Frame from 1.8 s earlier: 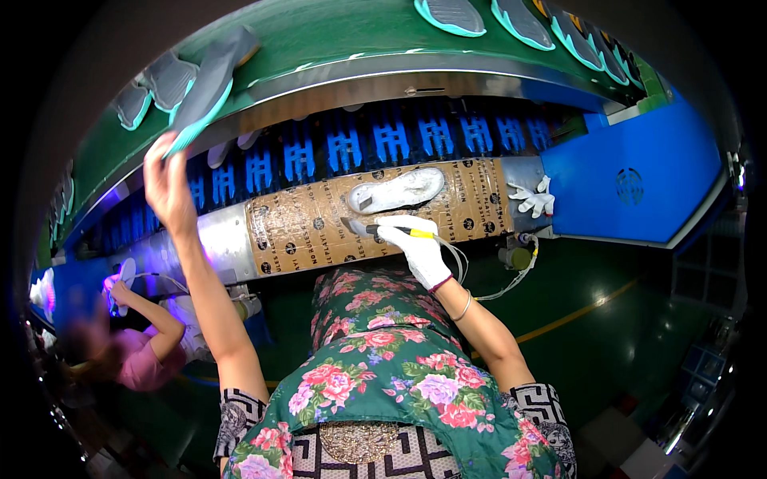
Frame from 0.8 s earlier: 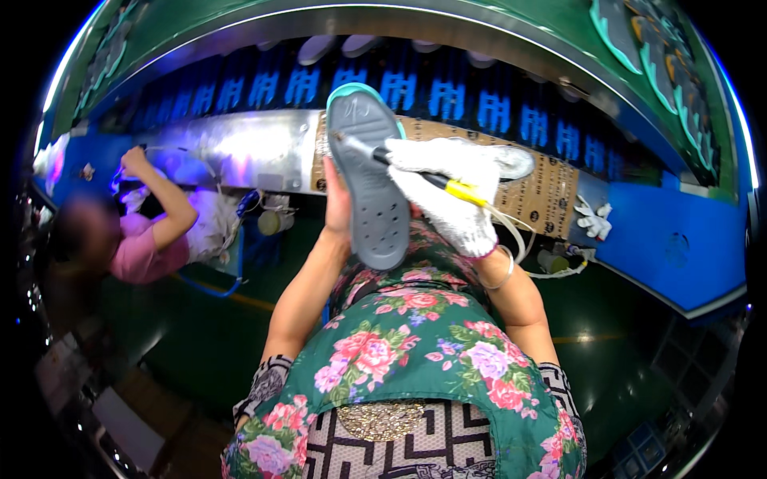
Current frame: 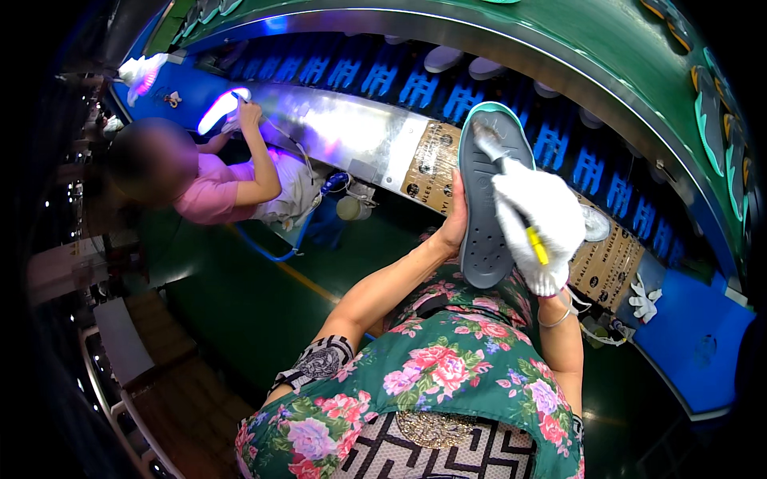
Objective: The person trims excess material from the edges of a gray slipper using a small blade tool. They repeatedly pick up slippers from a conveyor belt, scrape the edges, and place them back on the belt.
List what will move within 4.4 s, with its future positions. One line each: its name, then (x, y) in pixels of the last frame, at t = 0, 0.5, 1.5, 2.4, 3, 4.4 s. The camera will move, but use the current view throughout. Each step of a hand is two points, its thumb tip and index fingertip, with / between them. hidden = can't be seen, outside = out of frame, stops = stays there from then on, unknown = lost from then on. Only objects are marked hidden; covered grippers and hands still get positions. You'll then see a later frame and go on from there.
yellow-handled brush tool with tube: (513, 198) (481, 218) (480, 240) (484, 248) (478, 256) (534, 211)
gray slipper sole with teal trim: (489, 195) (459, 177) (419, 137) (455, 129) (498, 160) (482, 166)
left hand: (444, 168)/(504, 168) (421, 166)/(477, 164) (378, 130)/(465, 145) (389, 109)/(485, 128) (462, 121)/(512, 167) (467, 135)/(505, 161)
right hand: (502, 203)/(501, 184) (476, 230)/(471, 210) (467, 241)/(460, 224) (469, 252)/(465, 235) (471, 257)/(460, 242) (522, 209)/(524, 193)

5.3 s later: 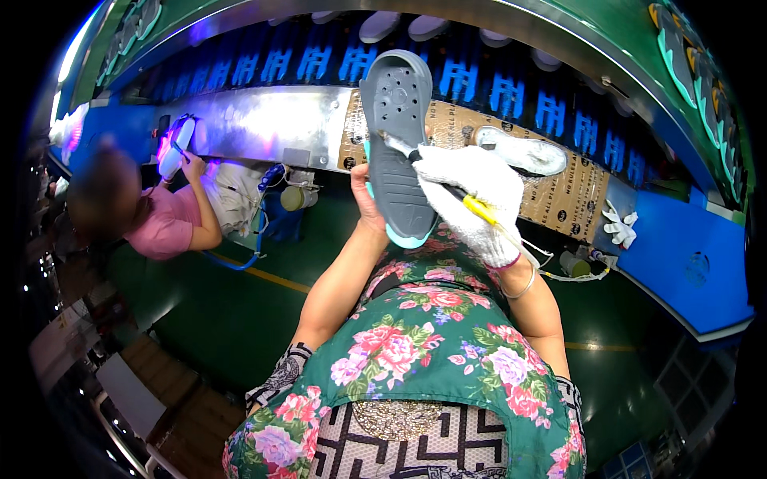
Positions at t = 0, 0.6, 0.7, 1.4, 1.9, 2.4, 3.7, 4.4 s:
yellow-handled brush tool with tube: (441, 177) (424, 171) (439, 153) (410, 175) (422, 191) (429, 205) (443, 217) (441, 230)
gray slipper sole with teal trim: (397, 148) (398, 122) (394, 125) (384, 94) (382, 101) (379, 101) (442, 114) (465, 144)
left hand: (355, 159)/(403, 126) (352, 143)/(429, 112) (356, 140)/(414, 110) (340, 122)/(415, 85) (335, 120)/(419, 88) (325, 113)/(407, 73) (364, 93)/(453, 100) (411, 109)/(465, 130)
right hand: (431, 183)/(426, 169) (408, 176)/(401, 152) (420, 161)/(417, 138) (401, 179)/(399, 160) (409, 191)/(406, 179) (416, 206)/(414, 191) (432, 223)/(420, 209) (435, 239)/(425, 228)

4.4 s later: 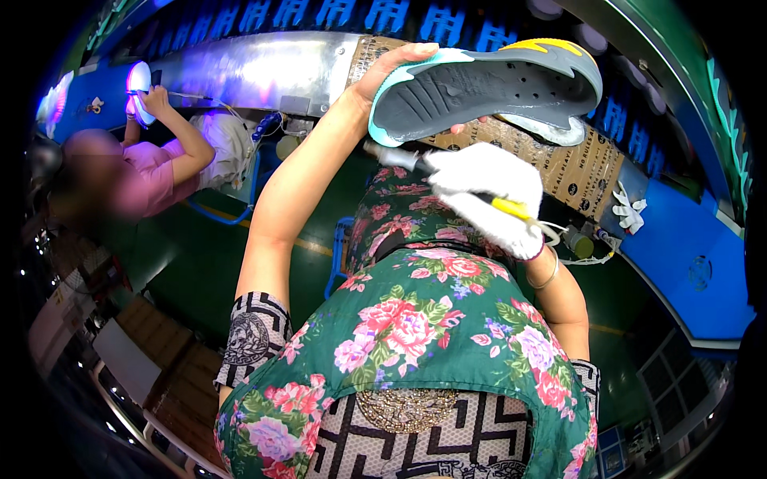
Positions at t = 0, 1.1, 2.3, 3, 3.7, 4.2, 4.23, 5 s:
yellow-handled brush tool with tube: (453, 182) (547, 156) (528, 139) (467, 109) (449, 106) (432, 120) (436, 110) (447, 117)
gray slipper sole with teal trim: (485, 91) (478, 71) hidden hidden hidden hidden hidden hidden
gray slipper sole with teal trim: hidden outside outside (411, 136) (435, 100) (414, 95) (410, 94) (381, 85)
left hand: (427, 46)/(485, 78) (401, 37)/(488, 70) outside (347, 102)/(432, 110) (381, 90)/(444, 82) (361, 89)/(426, 79) (358, 88)/(424, 77) (326, 75)/(384, 57)
right hand: (444, 193)/(435, 178) (545, 161)/(546, 144) (531, 139)/(532, 129) (454, 118)/(455, 91) (438, 107)/(431, 78) (421, 122)/(413, 96) (426, 123)/(420, 97) (427, 139)/(414, 117)

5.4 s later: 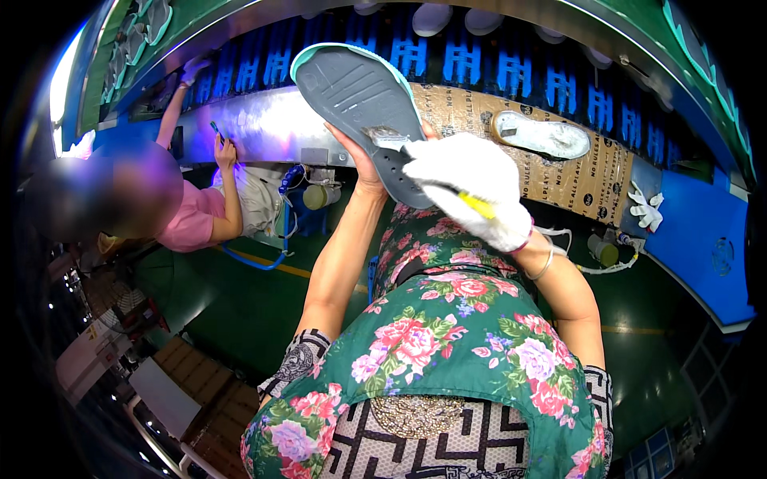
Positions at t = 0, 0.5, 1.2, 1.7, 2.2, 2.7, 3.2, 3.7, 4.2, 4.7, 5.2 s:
yellow-handled brush tool with tube: (434, 177) (422, 202) (439, 188) (431, 215) (429, 217) (441, 205) (449, 219) (484, 124) (469, 146) (460, 136) (464, 138)
gray slipper sole with teal trim: (369, 122) (348, 113) (348, 102) (383, 100) (422, 101) (456, 131) (449, 120) (431, 117) (422, 125) (417, 114) (430, 100)
left hand: (317, 128)/(407, 102) (298, 128)/(375, 98) (293, 111)/(382, 88) (313, 92)/(410, 79) (373, 70)/(448, 93) (443, 93)/(459, 108) (443, 82)/(455, 105) (409, 101)/(443, 95) (361, 121)/(418, 103) (369, 124)/(436, 94) (380, 119)/(454, 87)
right hand: (421, 189)/(407, 175) (417, 211)/(399, 198) (426, 195)/(419, 179) (427, 228)/(415, 217) (428, 219)/(406, 208) (433, 211)/(420, 203) (446, 226)/(430, 217) (472, 128)/(468, 112) (459, 150)/(450, 136) (451, 146)/(447, 127) (450, 140)/(443, 122)

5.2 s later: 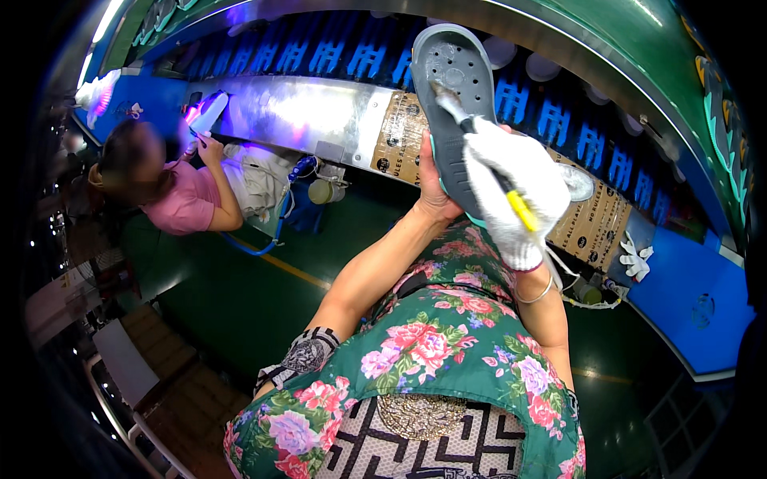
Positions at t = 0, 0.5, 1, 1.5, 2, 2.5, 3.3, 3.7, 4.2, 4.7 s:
yellow-handled brush tool with tube: (491, 162) (488, 159) (479, 186) (494, 193) (481, 214) (501, 203) (490, 236) (515, 218) (577, 224) (569, 249)
gray slipper sole with teal trim: (461, 122) (436, 99) (441, 94) (428, 90) (447, 91) (472, 113) (533, 151) (502, 125) (528, 148) (684, 92)
left hand: (413, 129)/(484, 115) (389, 115)/(468, 87) (393, 110)/(480, 92) (378, 106)/(466, 78) (388, 95)/(473, 83) (418, 69)/(507, 87) (496, 108)/(526, 136) (466, 86)/(516, 117) (475, 121)/(536, 148) (659, 70)/(695, 121)
right hand: (477, 161)/(477, 143) (467, 168)/(471, 149) (467, 187)/(468, 166) (474, 202)/(476, 181) (473, 213)/(472, 197) (483, 213)/(480, 198) (476, 238)/(467, 228) (502, 221)/(503, 206) (573, 225)/(581, 211) (563, 244)/(569, 237)

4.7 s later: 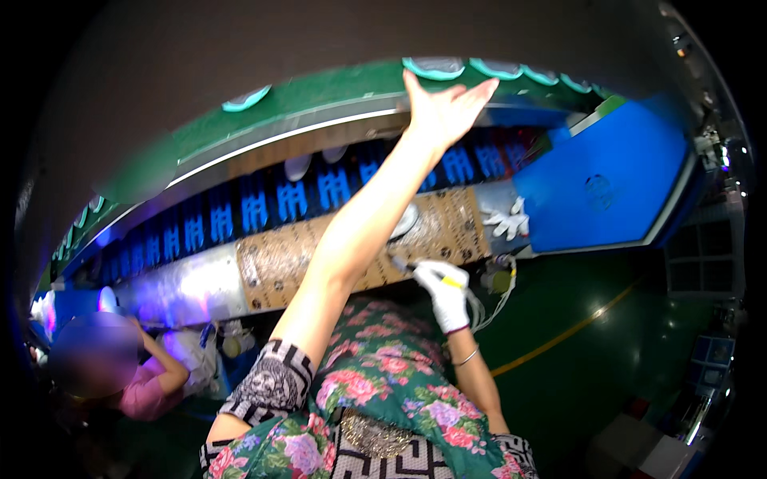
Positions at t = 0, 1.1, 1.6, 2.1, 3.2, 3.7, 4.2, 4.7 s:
yellow-handled brush tool with tube: (428, 273) (342, 246) (297, 276) (284, 286) (282, 303) (279, 314) (289, 303) (284, 319)
gray slipper sole with teal trim: (247, 98) (241, 299) (284, 298) (287, 280) (269, 289) (246, 286) (238, 283) (214, 282)
left hand: (399, 74)/(463, 78) (186, 266)/(201, 247) (254, 297)/(307, 281) (256, 285)/(296, 254) (240, 288)/(273, 258) (219, 294)/(258, 255) (210, 298)/(262, 257) (197, 303)/(244, 258)
right hand: (420, 273)/(421, 265) (342, 252)/(338, 237) (294, 287)/(285, 271) (282, 290)/(267, 281) (281, 305)/(266, 298) (278, 317)/(266, 309) (285, 313)/(274, 304) (282, 323)/(270, 318)

